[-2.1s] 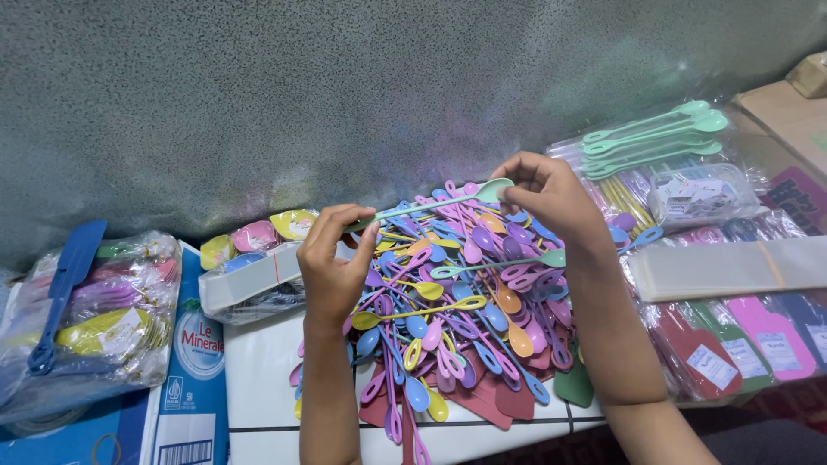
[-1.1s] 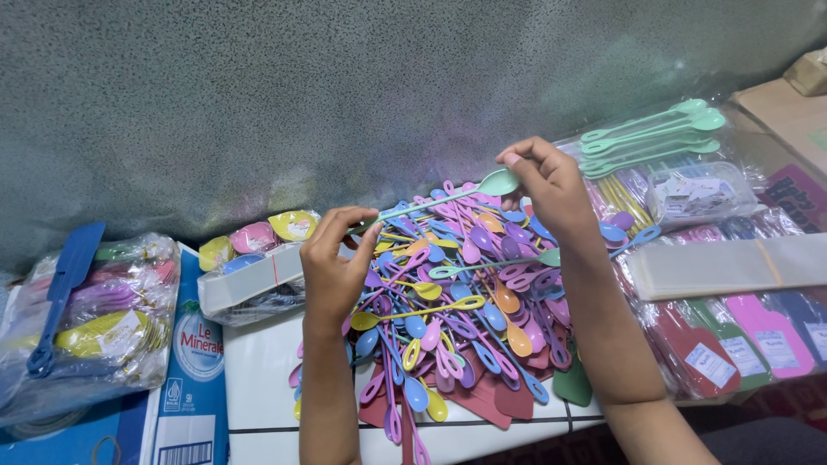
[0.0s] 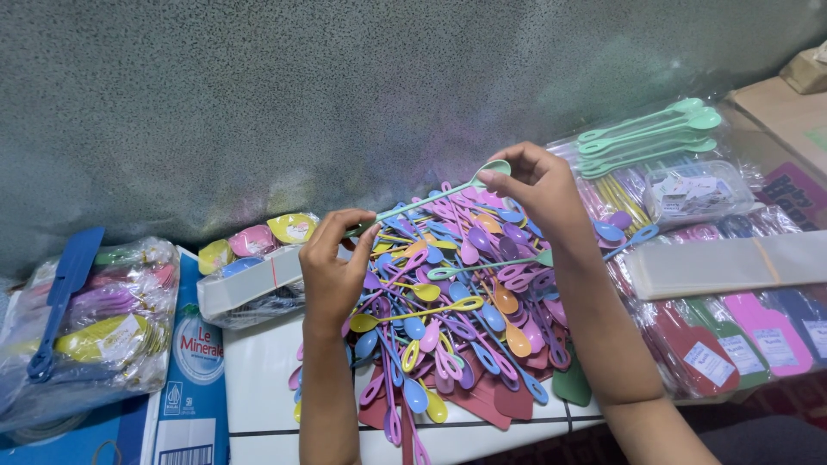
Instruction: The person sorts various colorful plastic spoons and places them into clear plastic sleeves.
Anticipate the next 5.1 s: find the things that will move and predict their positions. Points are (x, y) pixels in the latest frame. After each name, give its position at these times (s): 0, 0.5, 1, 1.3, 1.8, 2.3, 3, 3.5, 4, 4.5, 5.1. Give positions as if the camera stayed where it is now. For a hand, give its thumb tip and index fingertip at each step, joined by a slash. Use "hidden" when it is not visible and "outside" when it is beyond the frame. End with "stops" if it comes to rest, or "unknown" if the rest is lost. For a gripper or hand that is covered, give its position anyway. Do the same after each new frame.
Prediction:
left hand: (374, 223)/(374, 217) (377, 225)/(376, 216) (374, 224)/(373, 217) (373, 224)/(373, 216) (372, 224)/(371, 215) (371, 224)/(370, 214) (369, 220)/(368, 212) (361, 217)/(363, 215) (382, 224)/(383, 221) (345, 217)/(357, 207) (367, 218)/(363, 211)
right hand: (482, 177)/(490, 163) (490, 177)/(491, 162) (545, 131)/(522, 151) (532, 153)/(514, 161) (491, 168)/(495, 158) (483, 166)/(501, 142) (474, 176)/(495, 152) (498, 150)/(487, 172) (460, 190)/(502, 183) (486, 164)/(489, 182) (491, 166)/(492, 184)

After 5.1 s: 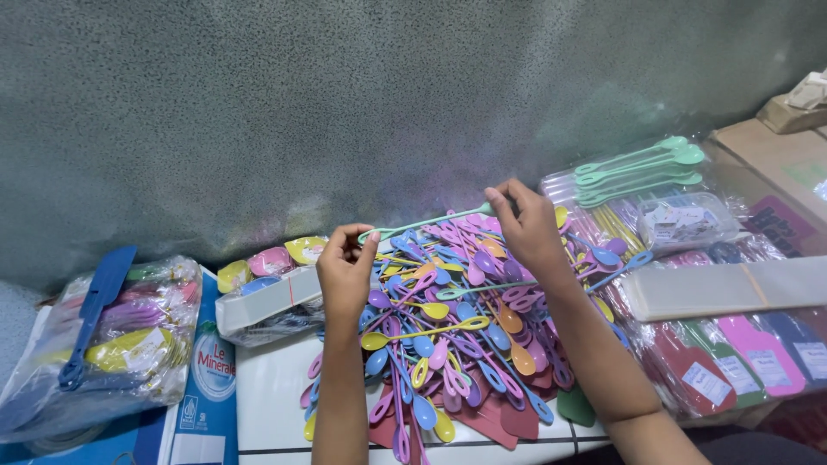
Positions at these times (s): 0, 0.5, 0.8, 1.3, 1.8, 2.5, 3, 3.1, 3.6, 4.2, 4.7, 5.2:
mint green long-handled spoon: (433, 221) (430, 226) (427, 218) (418, 219) (429, 238) (433, 213) (412, 247) (414, 255) (415, 245) (434, 221) (383, 218) (378, 186)
left hand: (375, 237)/(372, 231) (414, 236)/(384, 246) (382, 236)/(375, 229) (367, 227)/(366, 221) (400, 248)/(397, 238) (409, 225)/(406, 220) (343, 229)/(360, 229) (338, 227)/(366, 237) (386, 240)/(378, 227) (363, 269)/(348, 238) (369, 268)/(359, 239) (363, 267)/(353, 231)
right hand: (489, 191)/(490, 207) (458, 211)/(469, 209) (463, 215)/(475, 194) (482, 192)/(476, 191) (465, 232)/(475, 219) (455, 219)/(452, 207) (443, 253)/(438, 245) (447, 255)/(443, 249) (449, 250)/(441, 241) (449, 242)/(463, 248) (395, 247)/(395, 243) (365, 237)/(368, 234)

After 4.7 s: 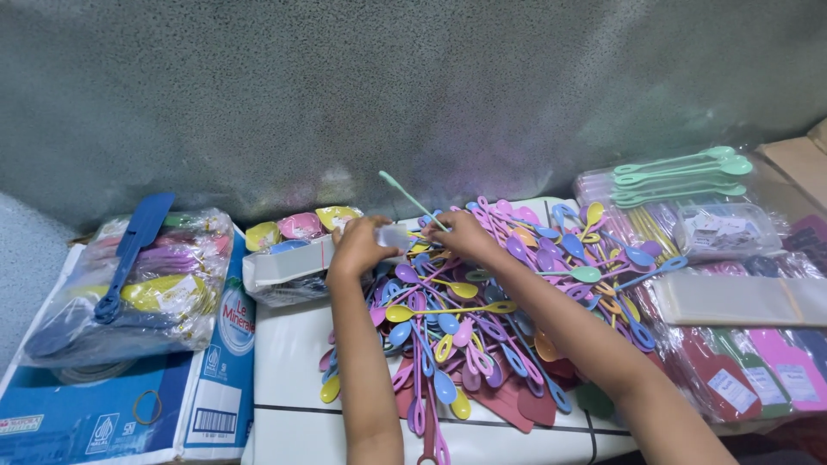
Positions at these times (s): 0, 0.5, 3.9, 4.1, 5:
mint green long-handled spoon: (417, 205) (415, 173) (519, 157) (519, 160) (535, 162)
clear plastic sleeve: (394, 238) (389, 233) (460, 255) (463, 251) (476, 226)
left hand: (398, 254)/(390, 224) (394, 252)/(386, 215) (491, 445)/(530, 463) (458, 284)/(496, 288) (481, 239)/(476, 230)
right hand: (427, 236)/(426, 232) (396, 223)/(399, 220) (494, 208)/(490, 197) (491, 205)/(495, 199) (483, 208)/(485, 201)

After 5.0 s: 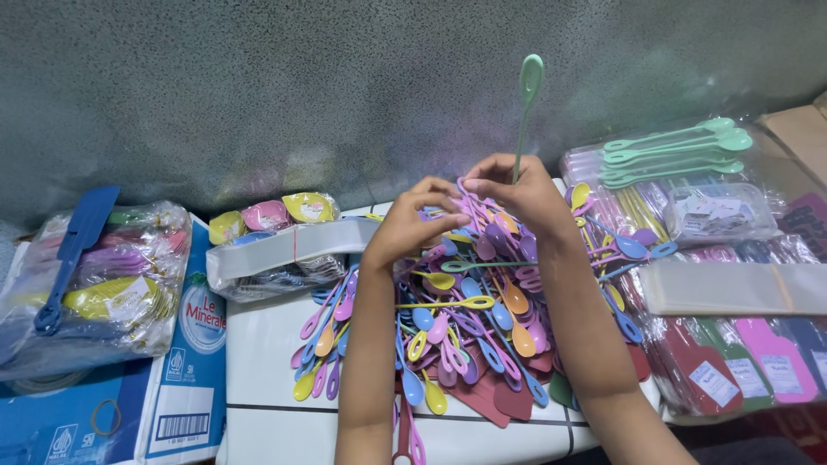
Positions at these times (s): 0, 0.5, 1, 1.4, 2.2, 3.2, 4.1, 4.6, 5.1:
mint green long-handled spoon: (522, 133) (625, 95) (616, 99) (584, 105) (495, 153) (561, 148) (543, 153) (510, 175) (484, 180)
clear plastic sleeve: (459, 204) (450, 168) (438, 162) (432, 162) (445, 202) (444, 216) hidden hidden (461, 188)
left hand: (463, 218)/(459, 208) (373, 209)/(368, 202) (343, 174)/(339, 182) (307, 179)/(314, 174) (443, 217)/(440, 211) (451, 220)/(449, 217) (484, 217)/(464, 194) (459, 222)/(443, 202) (457, 212)/(437, 200)
right hand: (466, 184)/(468, 177) (533, 145)/(540, 135) (533, 144)/(534, 140) (523, 144)/(526, 143) (467, 187)/(467, 184) (537, 133)/(467, 146) (497, 147)/(453, 151) (590, 126)/(592, 102) (544, 136)/(564, 137)

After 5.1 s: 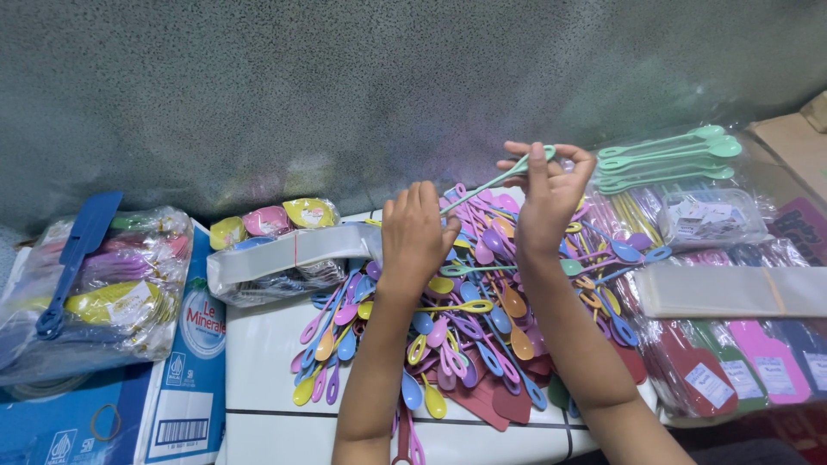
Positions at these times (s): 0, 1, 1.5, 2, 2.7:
mint green long-handled spoon: (481, 189) (460, 179) (445, 190) (425, 209) (416, 203)
clear plastic sleeve: (459, 196) (450, 174) (445, 184) (435, 203) (423, 197)
left hand: (454, 219)/(435, 208) (424, 222)/(401, 198) (424, 216)/(402, 207) (428, 221)/(409, 210) (430, 210)/(404, 203)
right hand: (539, 146)/(558, 147) (489, 163)/(542, 130) (519, 148)/(533, 143) (515, 147)/(497, 170) (471, 183)/(487, 149)

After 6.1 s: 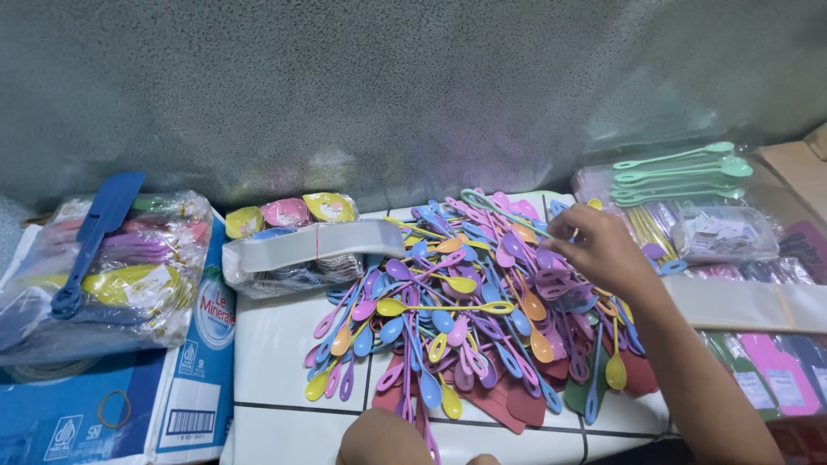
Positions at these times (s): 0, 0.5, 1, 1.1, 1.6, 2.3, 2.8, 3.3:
mint green long-handled spoon: (514, 220) (514, 204) (498, 223) (500, 224) (510, 221) (517, 218) (521, 217) (498, 212)
right hand: (546, 246)/(551, 236) (492, 218)/(503, 202) (489, 220)/(497, 221) (500, 216)/(503, 224) (516, 217)/(518, 215) (521, 214)/(518, 215) (516, 212)/(527, 208) (561, 211)/(562, 209)

